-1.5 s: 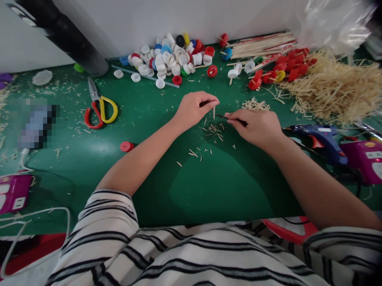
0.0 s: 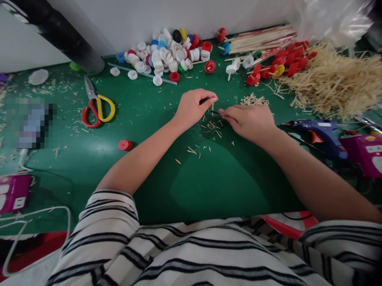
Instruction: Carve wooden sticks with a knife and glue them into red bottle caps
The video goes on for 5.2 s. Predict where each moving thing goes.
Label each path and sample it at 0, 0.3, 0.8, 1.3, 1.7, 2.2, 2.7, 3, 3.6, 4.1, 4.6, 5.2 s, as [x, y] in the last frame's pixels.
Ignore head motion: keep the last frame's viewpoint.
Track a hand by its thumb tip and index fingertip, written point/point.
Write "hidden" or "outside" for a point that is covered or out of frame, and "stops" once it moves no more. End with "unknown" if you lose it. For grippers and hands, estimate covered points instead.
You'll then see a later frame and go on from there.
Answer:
metal utility knife: [222, 114] [222, 117] [221, 117] [225, 118] [202, 192] [211, 144] [229, 130] [232, 120] [219, 116] [222, 119] [225, 115] [221, 115]
right hand: [225, 113]/[227, 119] [226, 117]/[226, 120] [225, 116]/[226, 121] [228, 117]/[227, 118] [217, 212]/[200, 188] [212, 164]/[208, 149] [223, 132]/[222, 122] [232, 122]/[228, 118] [227, 117]/[224, 119] [231, 120]/[228, 122] [228, 116]/[225, 117] [227, 116]/[224, 117]

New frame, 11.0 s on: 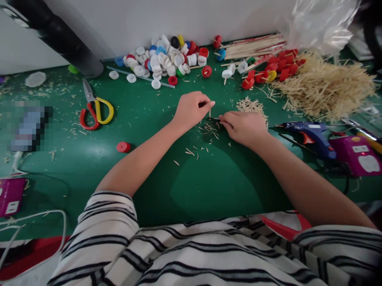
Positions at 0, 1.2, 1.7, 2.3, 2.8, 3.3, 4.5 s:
short wooden stick: [210, 111] [210, 113] [212, 114] [211, 107] [219, 109] [218, 110] [234, 139]
metal utility knife: [218, 120] [217, 118] [218, 119] [235, 114] [237, 114] [241, 113] [213, 177]
left hand: [213, 101]/[205, 112] [212, 103]/[204, 109] [212, 103]/[205, 109] [214, 94]/[204, 107] [222, 92]/[211, 109] [221, 91]/[209, 108] [245, 115]/[230, 136]
right hand: [224, 121]/[223, 123] [223, 118]/[224, 123] [224, 120]/[224, 123] [229, 120]/[229, 115] [225, 123]/[226, 125] [228, 118]/[243, 132] [204, 185]/[211, 181]

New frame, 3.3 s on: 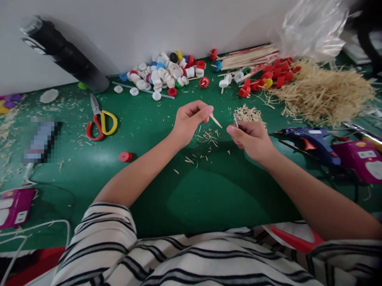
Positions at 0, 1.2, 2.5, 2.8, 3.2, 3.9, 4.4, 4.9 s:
short wooden stick: [215, 120] [230, 148] [116, 156] [120, 159] [122, 158] [215, 140] [213, 147] [219, 157]
metal utility knife: [237, 122] [212, 187] [214, 191] [214, 192] [213, 193] [216, 183] stops
red bottle cap: [125, 157] [125, 157] [125, 157] [125, 157] [125, 158] [225, 143] [221, 146] [216, 158]
left hand: [216, 103]/[206, 118] [240, 125]/[226, 146] [111, 156]/[111, 155] [114, 157]/[114, 157] [119, 155]/[120, 156] [209, 137]/[209, 138] [211, 149]/[210, 150] [212, 158]/[206, 165]
right hand: [224, 128]/[241, 140] [203, 194]/[211, 190] [212, 187]/[211, 188] [212, 187]/[211, 188] [210, 186]/[211, 188] [223, 143]/[219, 135] [212, 155]/[211, 140] [209, 167]/[205, 153]

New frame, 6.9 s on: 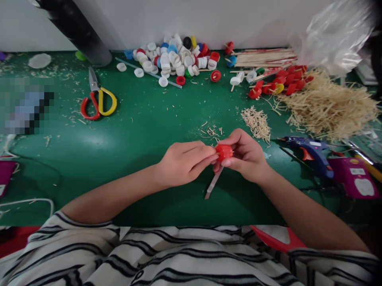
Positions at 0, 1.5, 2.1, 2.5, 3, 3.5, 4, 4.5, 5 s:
short wooden stick: [218, 155] [224, 165] [225, 167] [227, 167] [225, 164] [225, 165] [220, 159] [216, 148] [210, 153]
red bottle cap: [224, 153] [232, 164] [234, 166] [235, 166] [234, 162] [234, 164] [226, 158] [220, 152] [212, 152]
left hand: [216, 156]/[213, 160] [218, 170]/[219, 167] [216, 167]/[215, 171] [216, 168]/[217, 172] [217, 165]/[213, 170] [216, 166]/[216, 169] [215, 162]/[213, 163] [219, 162]/[225, 141] [216, 165]/[213, 147]
right hand: [219, 164]/[224, 146] [223, 172]/[225, 165] [223, 174]/[228, 170] [223, 175]/[229, 169] [222, 171]/[228, 165] [221, 173]/[227, 164] [218, 176]/[217, 153] [227, 158]/[216, 162] [315, 160]/[329, 160]

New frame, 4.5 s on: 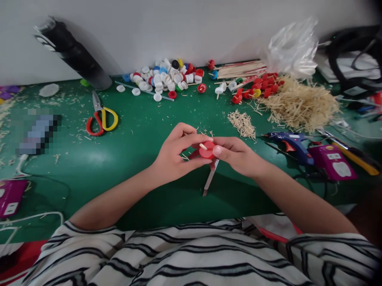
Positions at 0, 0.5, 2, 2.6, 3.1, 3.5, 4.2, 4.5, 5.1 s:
short wooden stick: [204, 147] [201, 153] [196, 129] [199, 133] [199, 133] [200, 132] [202, 136] [202, 137] [205, 141]
red bottle cap: [207, 150] [202, 152] [193, 135] [195, 139] [196, 139] [197, 139] [199, 141] [199, 142] [201, 144]
blue hot glue gun: [293, 145] [294, 145] [238, 135] [241, 140] [243, 142] [247, 141] stops
left hand: [209, 159]/[211, 140] [207, 162]/[202, 147] [198, 141]/[198, 134] [201, 149]/[200, 140] [202, 149]/[200, 139] [204, 150]/[199, 139] [204, 153]/[203, 136] [203, 153]/[204, 136] [205, 157]/[206, 139]
right hand: [210, 152]/[205, 159] [297, 151]/[310, 150] [230, 147]/[226, 148] [228, 151]/[231, 154] [230, 154]/[232, 155] [233, 153]/[234, 155] [233, 154]/[235, 156] stops

